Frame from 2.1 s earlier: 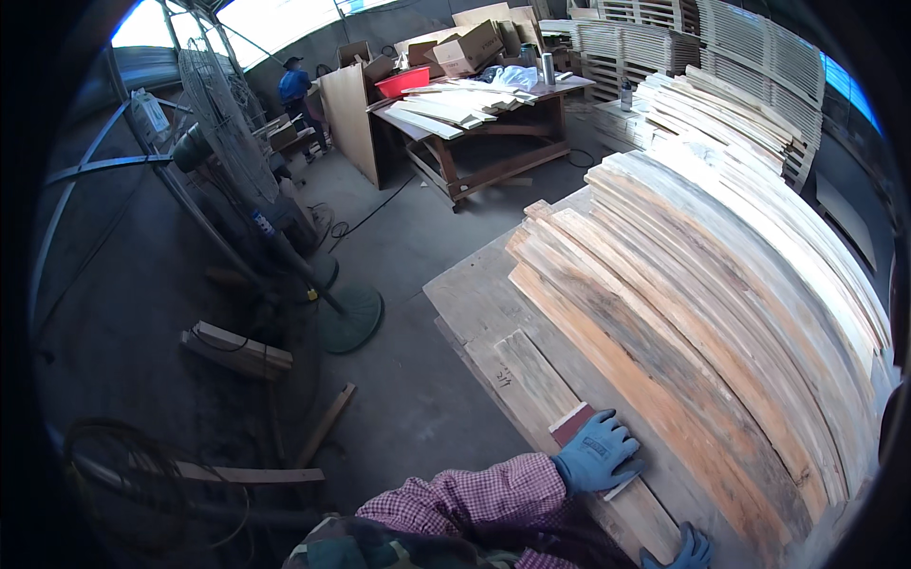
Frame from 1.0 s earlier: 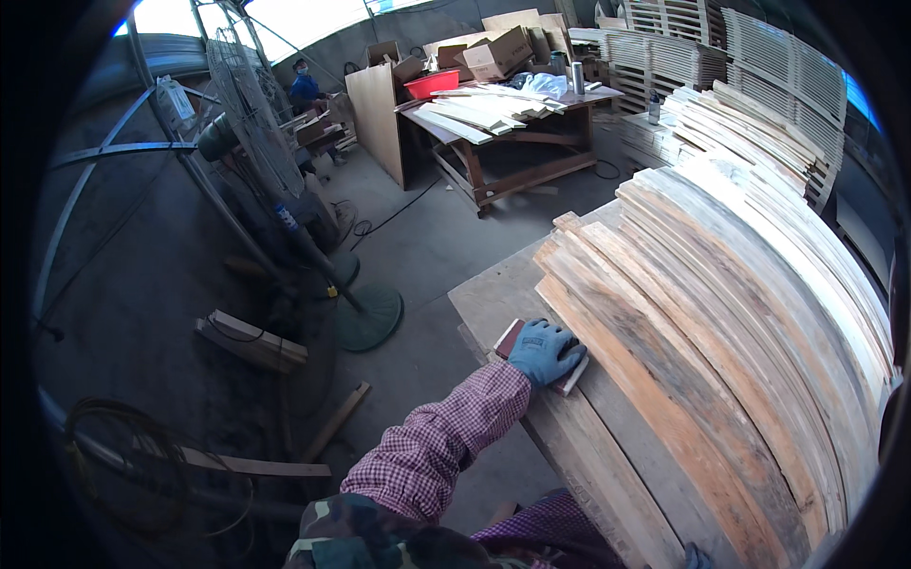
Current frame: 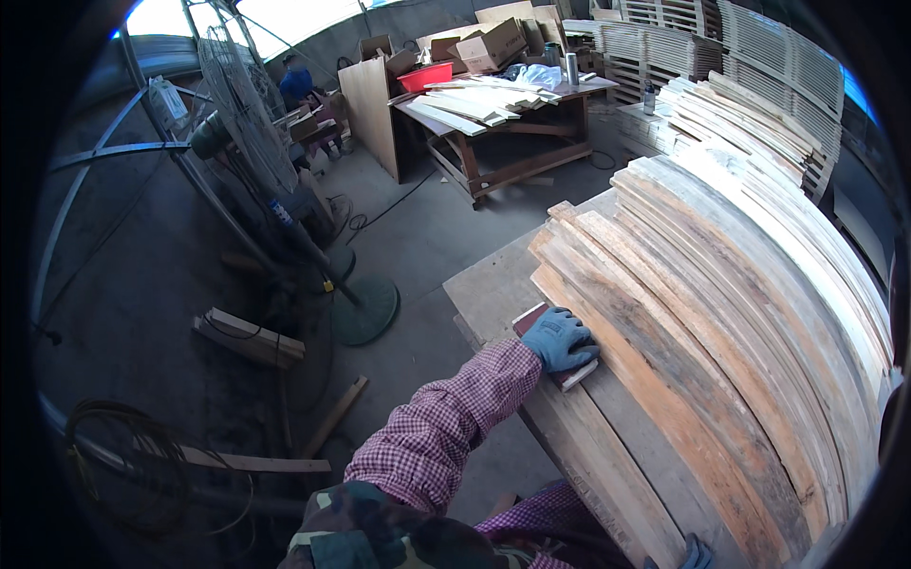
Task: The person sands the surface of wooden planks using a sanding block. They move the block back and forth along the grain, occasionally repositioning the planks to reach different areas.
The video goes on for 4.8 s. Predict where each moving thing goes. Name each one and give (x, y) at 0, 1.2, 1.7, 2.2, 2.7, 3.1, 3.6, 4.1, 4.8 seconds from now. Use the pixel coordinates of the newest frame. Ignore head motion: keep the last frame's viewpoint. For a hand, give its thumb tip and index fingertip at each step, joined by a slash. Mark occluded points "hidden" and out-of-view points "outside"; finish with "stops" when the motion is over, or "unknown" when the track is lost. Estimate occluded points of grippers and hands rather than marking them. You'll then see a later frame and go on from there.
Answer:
red sandpaper sanding block: (552, 344) (568, 355) (594, 385) (554, 344) (608, 415) (545, 339) (614, 436) (624, 439) (591, 382)
left hand: (592, 356)/(584, 345) (607, 367)/(600, 359) (635, 401)/(627, 390) (595, 355)/(590, 344) (642, 437)/(639, 421) (583, 346)/(576, 336) (658, 461)/(660, 445) (514, 373)/(484, 350) (519, 343)/(497, 325)
right hand: (650, 558)/(692, 536) (653, 556)/(694, 535) (654, 557)/(695, 535) (651, 558)/(693, 535) (653, 557)/(694, 536) (650, 556)/(692, 534) (653, 564)/(698, 538) (625, 495)/(666, 443) (577, 413)/(582, 371)

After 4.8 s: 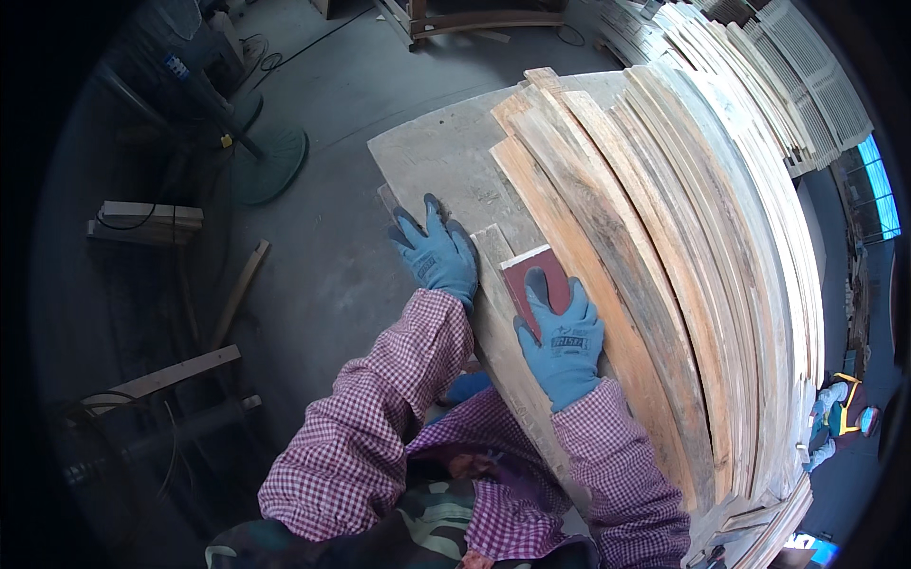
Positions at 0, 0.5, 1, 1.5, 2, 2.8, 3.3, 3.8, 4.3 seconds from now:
red sandpaper sanding block: (542, 293) (551, 316) (534, 279) (508, 235) (515, 239) (519, 245) (514, 231) (539, 287) (570, 350)
right hand: (520, 326)/(534, 278) (526, 343)/(539, 292) (514, 312)/(524, 264) (493, 272)/(500, 225) (503, 274)/(513, 230) (503, 277)/(512, 232) (501, 268)/(510, 221) (524, 321)/(533, 270) (544, 374)/(559, 327)

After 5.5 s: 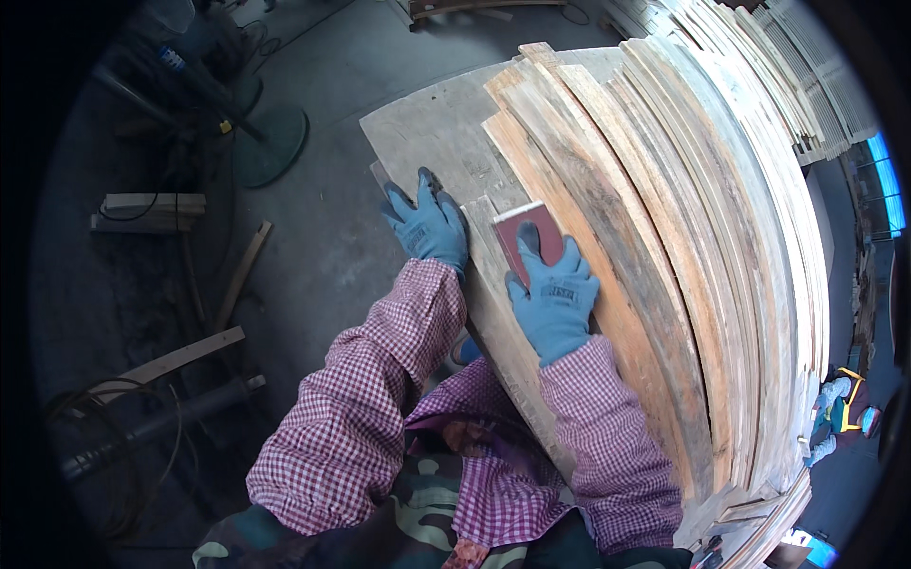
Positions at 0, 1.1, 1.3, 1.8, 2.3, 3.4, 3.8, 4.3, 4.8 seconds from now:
red sandpaper sanding block: (531, 248) (537, 296) (536, 300) (493, 193) (527, 280) (498, 219) (553, 325) (487, 191) (541, 311)
right hand: (512, 283)/(527, 235) (539, 322)/(566, 271) (536, 336)/(546, 294) (495, 240)/(499, 194) (526, 318)/(537, 269) (505, 266)/(514, 213) (543, 359)/(561, 311) (487, 235)/(496, 185) (535, 346)/(546, 300)

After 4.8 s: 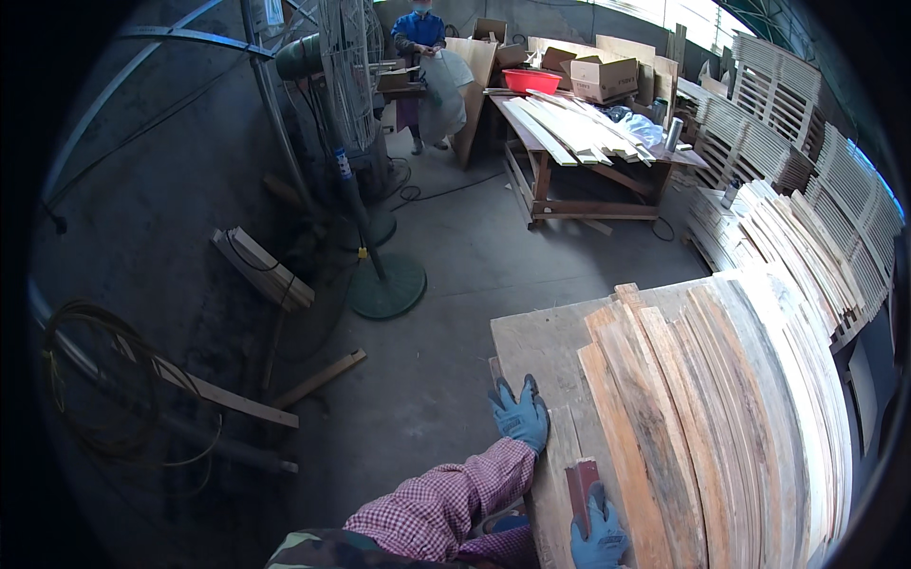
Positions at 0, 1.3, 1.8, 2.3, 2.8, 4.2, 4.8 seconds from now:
red sandpaper sanding block: (585, 494) (571, 425) (589, 506) stops
right hand: (572, 519)/(591, 485) (562, 459)/(580, 422) (575, 532)/(599, 499) stops

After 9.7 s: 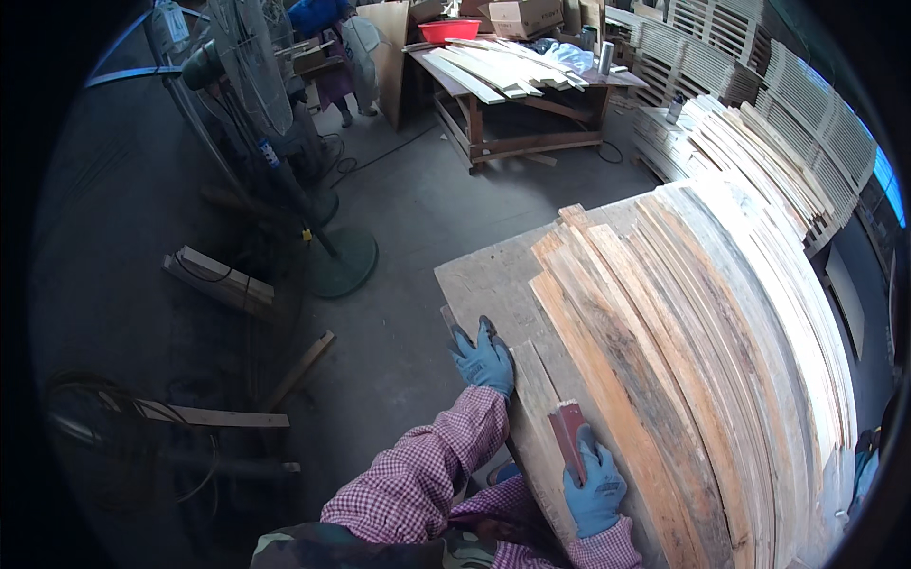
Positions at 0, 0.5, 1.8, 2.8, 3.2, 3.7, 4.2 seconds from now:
red sandpaper sanding block: (572, 441) (547, 378) (537, 362) (563, 383) (526, 336) (552, 358) (593, 438)
right hand: (567, 469)/(580, 438) (548, 412)/(556, 374) (539, 399)/(543, 360) (565, 415)/(572, 371) (537, 373)/(541, 334) (552, 394)/(566, 351) (591, 467)/(617, 425)

